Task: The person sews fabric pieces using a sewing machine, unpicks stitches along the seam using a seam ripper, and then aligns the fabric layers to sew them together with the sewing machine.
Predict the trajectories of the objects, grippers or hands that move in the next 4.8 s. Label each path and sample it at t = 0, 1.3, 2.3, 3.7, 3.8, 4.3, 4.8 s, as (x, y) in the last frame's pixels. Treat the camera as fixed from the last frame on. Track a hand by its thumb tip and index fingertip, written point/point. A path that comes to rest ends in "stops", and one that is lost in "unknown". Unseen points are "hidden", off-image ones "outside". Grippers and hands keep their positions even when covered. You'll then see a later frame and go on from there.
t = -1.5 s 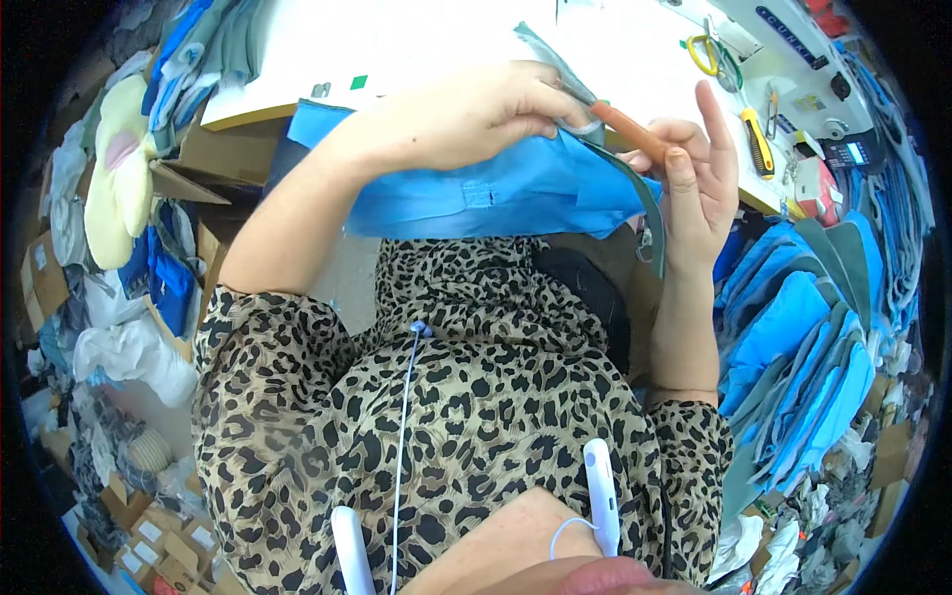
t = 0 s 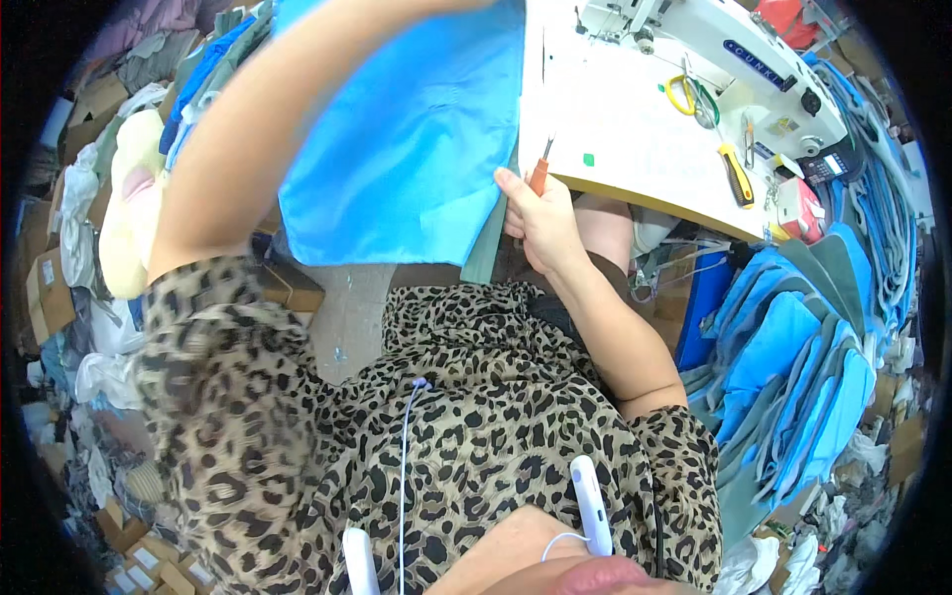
blue and dark green layered fabric piece: (405, 141) (440, 132) (432, 136) (441, 141) (441, 140) (446, 141) (434, 135)
seam ripper with orange-brown handle: (540, 173) (552, 200) (538, 190) (542, 200) (540, 201) (544, 194) (548, 198)
left hand: outside (491, 171)/(496, 156) (519, 174)/(528, 156) (525, 182)/(535, 174) (526, 179)/(535, 173) (527, 183)/(536, 174) (517, 164)/(515, 156)
right hand: (500, 172)/(518, 191) (548, 207)/(536, 196) (534, 206)/(541, 178) (535, 214)/(544, 187) (533, 216)/(543, 189) (536, 206)/(547, 182) (542, 213)/(553, 187)

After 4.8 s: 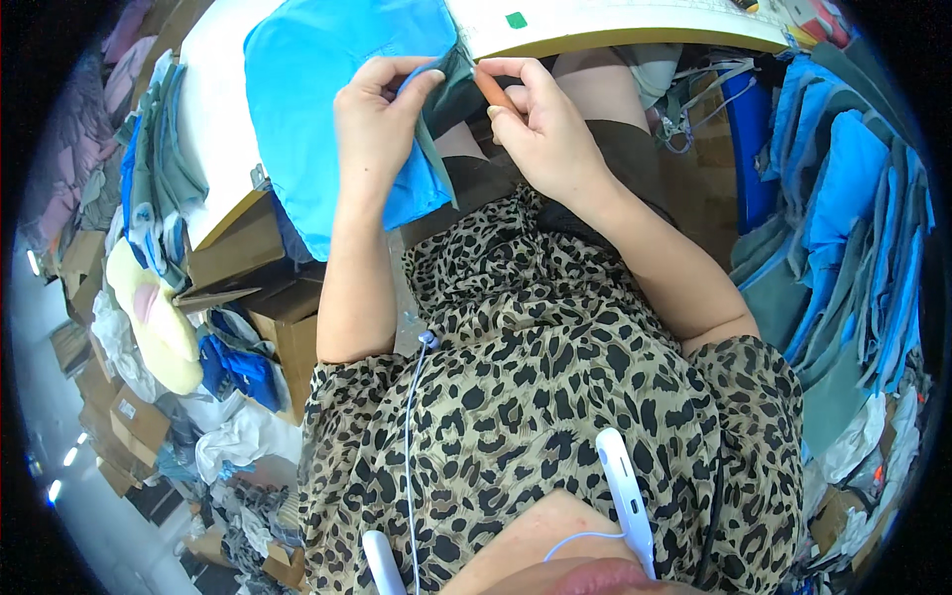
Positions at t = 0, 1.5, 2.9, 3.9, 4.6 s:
blue and dark green layered fabric piece: (327, 104) (346, 108) (355, 116) (347, 130) (330, 134)
seam ripper with orange-brown handle: (492, 91) (491, 84) (499, 73) (472, 41) (422, 6)
left hand: (436, 74)/(431, 66) (462, 77)/(460, 62) (472, 83)/(470, 67) (464, 96)/(456, 81) (446, 108)/(441, 89)
right hand: (493, 111)/(493, 75) (492, 100)/(488, 63) (496, 90)/(496, 58) (470, 52)/(465, 28) (423, 19)/outside

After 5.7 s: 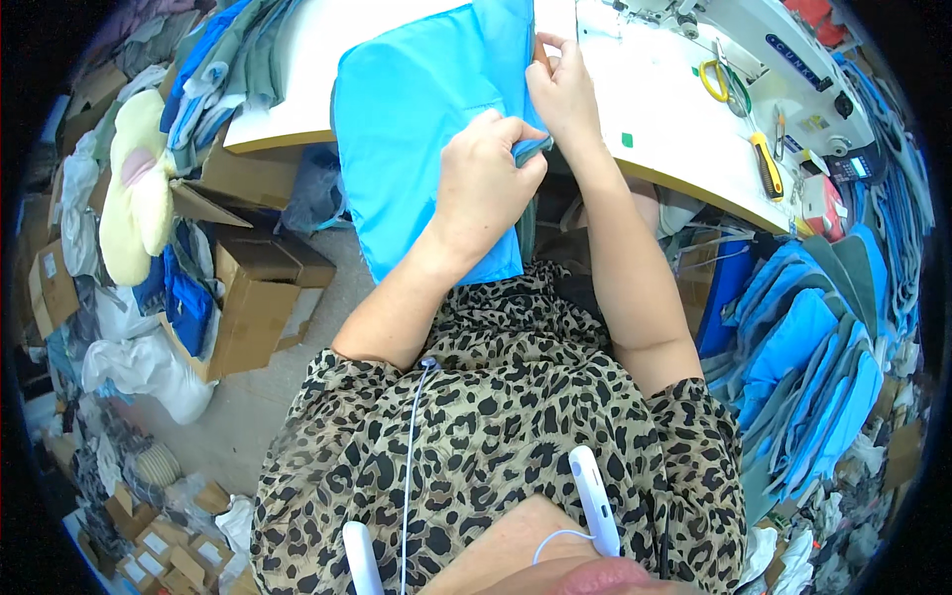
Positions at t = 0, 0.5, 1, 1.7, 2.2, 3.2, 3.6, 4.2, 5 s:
blue and dark green layered fabric piece: (425, 134) (440, 142) (461, 147) (476, 159) (489, 168) (483, 180) (490, 180) (485, 181) (484, 190)
seam ripper with orange-brown handle: (540, 54) (548, 38) (567, 49) (596, 66) (610, 72) (563, 122) (563, 120) (560, 117) (551, 123)
left hand: (530, 151)/(533, 134) (545, 174)/(549, 159) (542, 118)/(530, 89) (514, 34)/(519, 33) (551, 77)/(557, 68) (491, 48)/(501, 46) (509, 61)/(518, 54) (534, 67)/(537, 60) (529, 100)/(533, 89)
right hand: (536, 65)/(544, 43) (549, 48)/(556, 27) (564, 60)/(560, 39) (557, 64)/(564, 45) (580, 82)/(566, 79) (568, 140)/(553, 117) (565, 134)/(552, 111) (558, 130)/(555, 104) (548, 139)/(543, 112)

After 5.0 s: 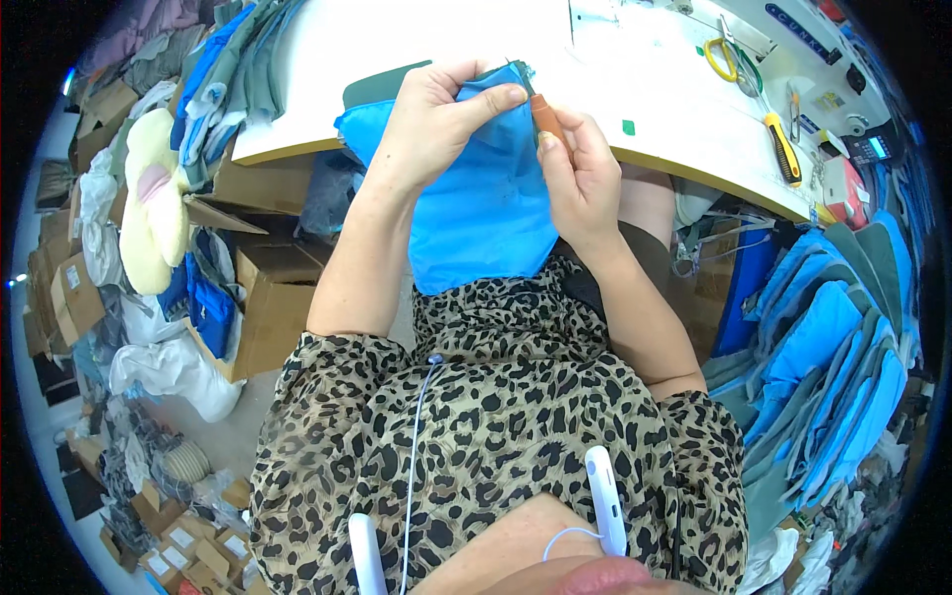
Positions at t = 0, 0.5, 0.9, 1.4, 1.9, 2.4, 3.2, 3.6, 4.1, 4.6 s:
blue and dark green layered fabric piece: (479, 190) (476, 190) (471, 197) (475, 218) (473, 207) (438, 202) (440, 195) (435, 196) (250, 283) (227, 266)
seam ripper with orange-brown handle: (544, 118) (538, 120) (533, 124) (597, 69) (560, 105) (520, 125) (501, 96) (512, 100) (426, 203) (479, 194)
left hand: (518, 95)/(521, 84) (511, 98)/(514, 90) (504, 108)/(506, 105) (518, 154)/(513, 153) (494, 132)/(489, 123) (424, 98)/(420, 98) (408, 87)/(416, 84) (354, 100)/(362, 91) (76, 261)/(84, 244) (71, 273)/(74, 254)
right hand: (542, 134)/(535, 106) (538, 136)/(529, 109) (535, 141)/(524, 116) (603, 74)/(585, 48) (512, 126)/(514, 90) (485, 141)/(483, 131) (443, 112)/(449, 96) (477, 103)/(473, 105) (451, 206)/(391, 169) (480, 212)/(474, 190)

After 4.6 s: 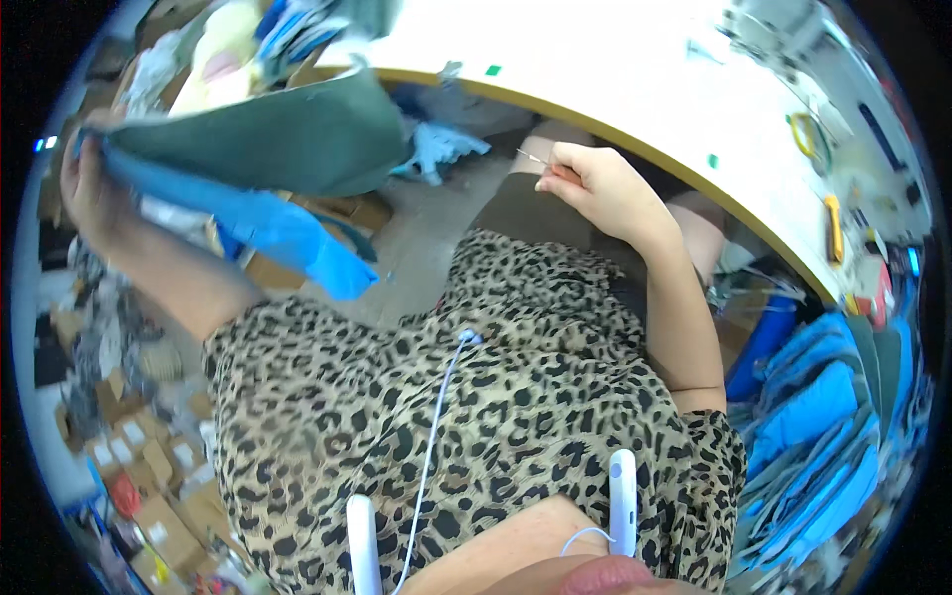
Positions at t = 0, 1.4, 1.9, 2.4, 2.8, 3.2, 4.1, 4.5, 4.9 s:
blue and dark green layered fabric piece: (260, 171) (363, 79) (561, 103) (530, 150) (527, 157) (529, 163) (540, 165) (551, 155) (546, 162)
seam ripper with orange-brown handle: (559, 171) (859, 217) stops
right hand: (548, 189)/(546, 166) (487, 117)/(494, 8) (645, 178)/(686, 133) (632, 171)/(639, 158) (604, 155)/(632, 124) (623, 158)/(658, 109) (742, 247)/(737, 259) (661, 129)/(661, 111) (662, 107)/(653, 95)

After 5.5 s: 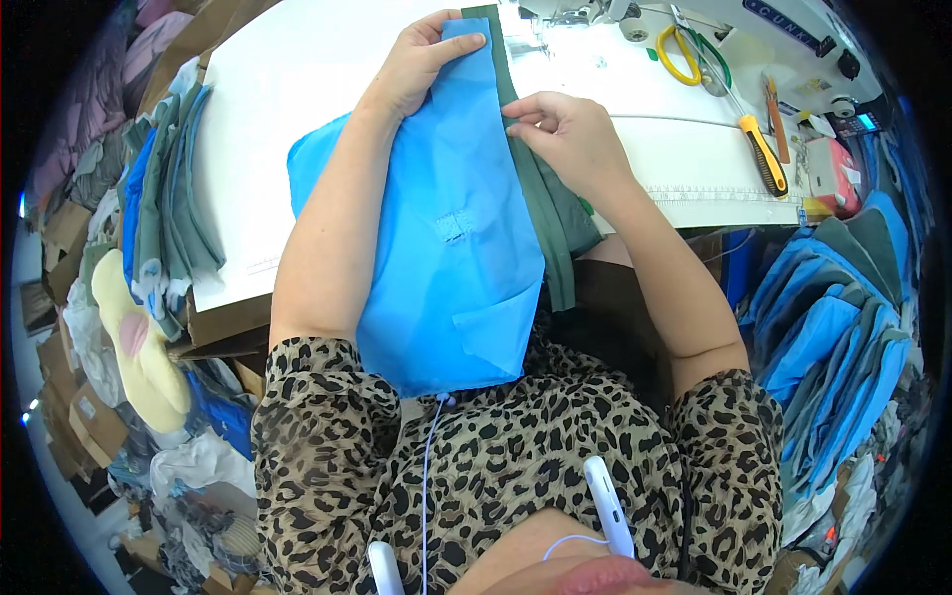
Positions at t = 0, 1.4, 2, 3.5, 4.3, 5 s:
blue and dark green layered fabric piece: (446, 231) (448, 231) (447, 233) (435, 240) (443, 233) (504, 193)
left hand: (478, 39)/(483, 27) (476, 41)/(477, 29) (480, 42)/(482, 27) (484, 80)/(484, 64) (465, 62)/(456, 36) (397, 41)/(401, 0)
right hand: (517, 127)/(507, 113) (525, 145)/(505, 108) (525, 153)/(502, 112) (546, 128)/(540, 122) (528, 125)/(521, 117) (545, 123)/(541, 110)

